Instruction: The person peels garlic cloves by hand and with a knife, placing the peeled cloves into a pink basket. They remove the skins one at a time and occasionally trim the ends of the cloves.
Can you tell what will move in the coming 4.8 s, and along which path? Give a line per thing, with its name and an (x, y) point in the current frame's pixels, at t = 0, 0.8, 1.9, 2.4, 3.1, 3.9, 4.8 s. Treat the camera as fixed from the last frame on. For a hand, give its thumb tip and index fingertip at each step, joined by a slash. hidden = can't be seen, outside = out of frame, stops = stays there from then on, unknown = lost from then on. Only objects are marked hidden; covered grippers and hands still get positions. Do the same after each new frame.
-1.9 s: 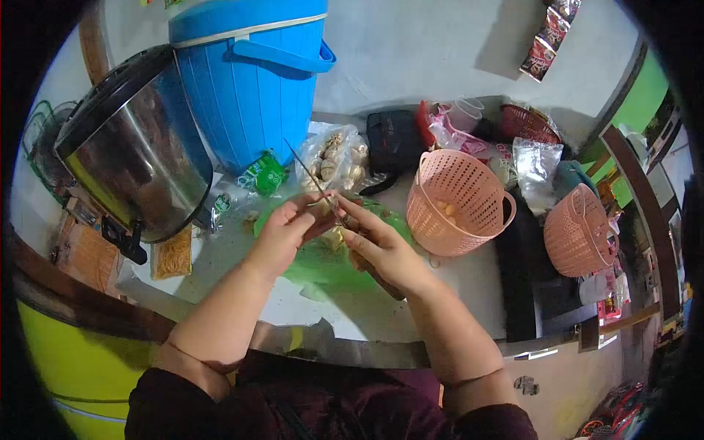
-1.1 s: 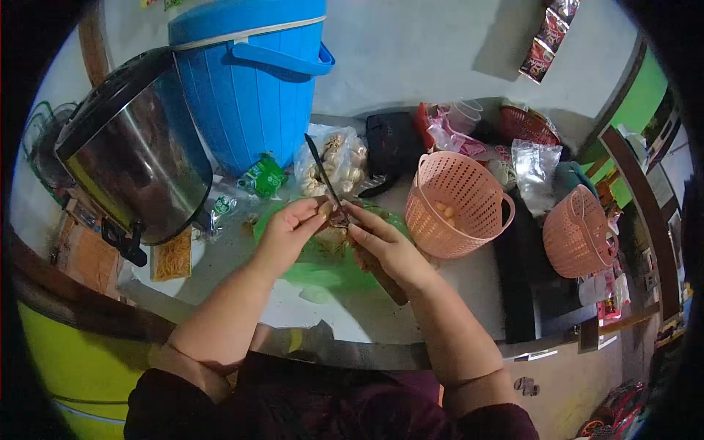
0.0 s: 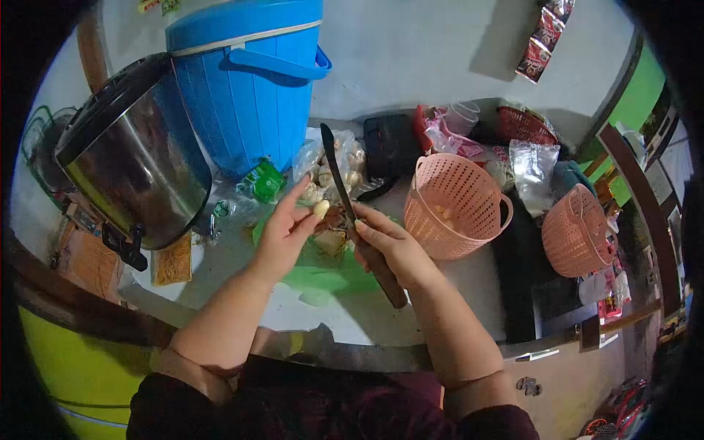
large knife with wooden handle: (352, 217) (348, 214) (332, 220) (331, 221) (347, 214) (330, 220) (328, 224)
left hand: (318, 217)/(307, 180) (316, 219)/(316, 207) (312, 225)/(313, 216) (313, 225)/(315, 216) (321, 221)/(324, 200) (309, 223)/(315, 196) (315, 228)/(324, 200)
right hand: (361, 225)/(350, 210) (353, 231)/(345, 205) (346, 241)/(337, 211) (347, 244)/(336, 214) (357, 227)/(346, 206) (342, 249)/(336, 205) (338, 250)/(335, 209)

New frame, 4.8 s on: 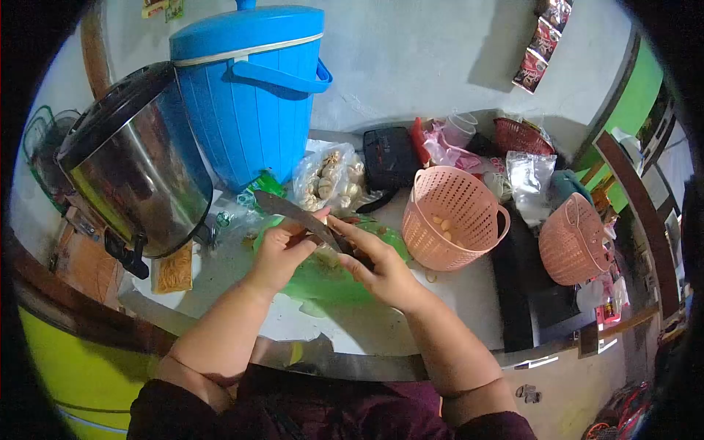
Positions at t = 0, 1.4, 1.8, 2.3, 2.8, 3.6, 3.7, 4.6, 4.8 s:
large knife with wooden handle: (329, 236) (331, 234) (338, 230) (336, 229) (332, 236) (335, 232) (343, 232) (347, 232) (349, 232)
left hand: (316, 240)/(324, 213) (319, 240)/(327, 217) (320, 242)/(326, 224) (319, 245)/(326, 229) (318, 246)/(326, 233) (318, 247)/(326, 233) (321, 245)/(328, 229) (323, 238)/(325, 212) (321, 234)/(325, 214)
right hand: (339, 262)/(336, 222) (340, 260)/(336, 222) (347, 255)/(338, 223) (347, 255)/(337, 225) (343, 254)/(339, 217) (346, 257)/(338, 230) (353, 249)/(340, 226) (362, 244)/(344, 229) (364, 241)/(342, 224)

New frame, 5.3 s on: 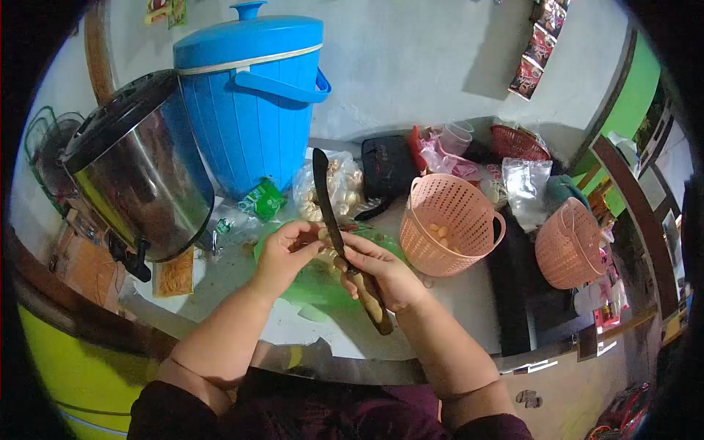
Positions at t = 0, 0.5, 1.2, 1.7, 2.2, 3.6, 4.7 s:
garlic clove: (323, 232) (323, 235) (312, 220) (322, 226) (323, 232) (310, 217) (320, 226)
left hand: (320, 244)/(322, 228) (316, 241)/(321, 228) (309, 231)/(313, 210) (314, 243)/(319, 219) (317, 248)/(322, 229) (302, 224)/(316, 212) (313, 240)/(325, 220)
right hand: (351, 252)/(333, 237) (355, 251)/(332, 237) (355, 245)/(340, 242) (338, 268)/(334, 235) (344, 257)/(340, 223) (349, 250)/(343, 230) (337, 267)/(335, 223)

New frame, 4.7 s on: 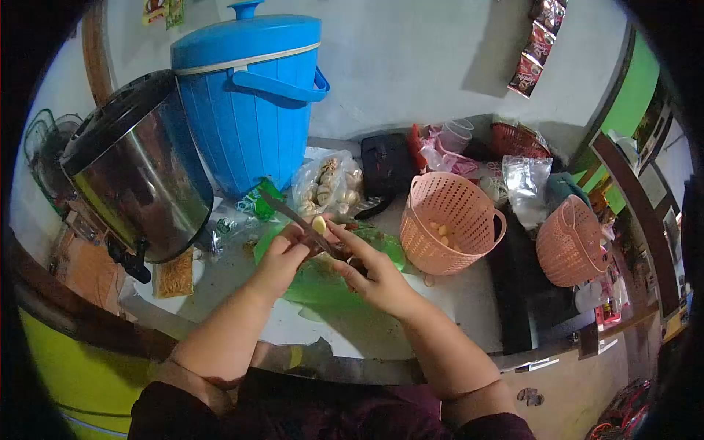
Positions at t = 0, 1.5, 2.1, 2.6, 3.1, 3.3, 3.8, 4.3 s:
large knife with wooden handle: (328, 246) (327, 245) (323, 253) (333, 237) (331, 238) (335, 237) (341, 235) (341, 236)
left hand: (313, 239)/(324, 219) (317, 251)/(322, 229) (316, 250)/(325, 226) (314, 243)/(317, 235) (317, 245)/(322, 241) (316, 243)/(324, 244) (320, 240)/(327, 236) (315, 232)/(321, 239)
right hand: (336, 266)/(334, 222) (339, 269)/(334, 227) (333, 273)/(328, 238) (344, 259)/(335, 228) (343, 262)/(335, 226) (344, 256)/(339, 228) stops

